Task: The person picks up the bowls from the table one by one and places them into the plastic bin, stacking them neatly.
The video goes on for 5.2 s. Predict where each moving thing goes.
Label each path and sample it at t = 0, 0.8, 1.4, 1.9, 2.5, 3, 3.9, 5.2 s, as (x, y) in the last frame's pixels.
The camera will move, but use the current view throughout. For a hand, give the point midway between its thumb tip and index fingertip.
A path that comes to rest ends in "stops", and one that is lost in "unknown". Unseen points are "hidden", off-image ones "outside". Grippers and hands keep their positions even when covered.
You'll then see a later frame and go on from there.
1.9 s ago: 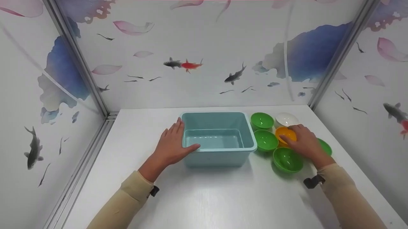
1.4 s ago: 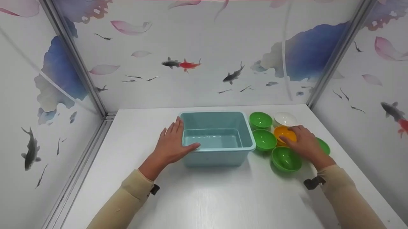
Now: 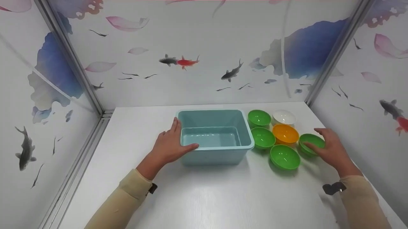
green bowl: (312, 144) (312, 144) (312, 144) (312, 145) (313, 145) (314, 143) (305, 130) (263, 117)
right hand: (311, 137) (321, 143) (319, 145) (317, 145) (316, 145) (318, 144) (309, 131) (267, 118)

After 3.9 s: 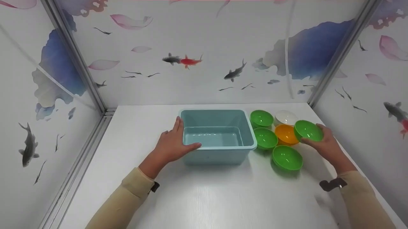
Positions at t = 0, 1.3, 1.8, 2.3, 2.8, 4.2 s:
green bowl: (309, 131) (267, 117) (255, 115) (243, 112) (233, 108) (204, 104)
right hand: (312, 132) (270, 118) (257, 116) (246, 114) (237, 109) (209, 106)

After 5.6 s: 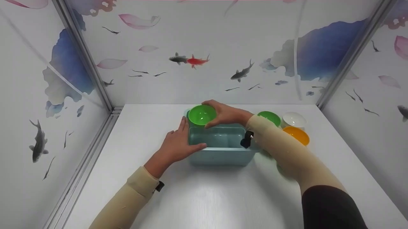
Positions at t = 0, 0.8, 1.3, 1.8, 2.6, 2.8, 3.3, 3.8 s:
green bowl: (202, 115) (202, 121) (201, 127) (200, 132) (201, 136) stops
right hand: (206, 117) (206, 122) (204, 128) (205, 131) (206, 137) stops

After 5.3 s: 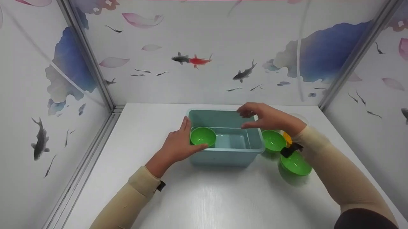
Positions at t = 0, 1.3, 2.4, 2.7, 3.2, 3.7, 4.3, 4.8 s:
green bowl: (296, 163) (296, 163) (296, 163) (296, 163) (295, 162) (294, 162) (295, 160) (298, 154)
right hand: (242, 122) (295, 141) (303, 151) (301, 155) (296, 159) (295, 162) (295, 160) (298, 154)

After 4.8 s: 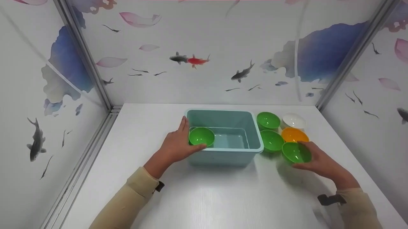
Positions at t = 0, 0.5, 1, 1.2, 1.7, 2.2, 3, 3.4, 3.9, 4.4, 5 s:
green bowl: (296, 153) (292, 143) (286, 134) (283, 130) (275, 125) (266, 122) (247, 114) (235, 114) (224, 112) (214, 110) (209, 109)
right hand: (296, 153) (291, 144) (286, 135) (283, 132) (275, 127) (267, 123) (248, 116) (237, 116) (226, 115) (217, 113) (212, 113)

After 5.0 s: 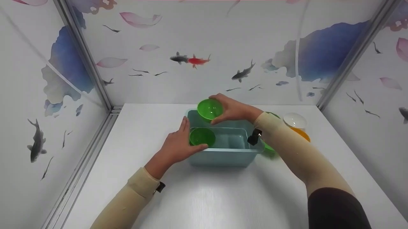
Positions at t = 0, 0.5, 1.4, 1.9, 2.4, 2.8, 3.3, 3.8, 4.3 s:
green bowl: (210, 109) (206, 117) (202, 125) (201, 129) (201, 132) (201, 133) (200, 135) stops
right hand: (213, 113) (208, 120) (204, 128) (203, 130) (203, 133) (202, 134) (202, 135) (204, 139) (204, 138)

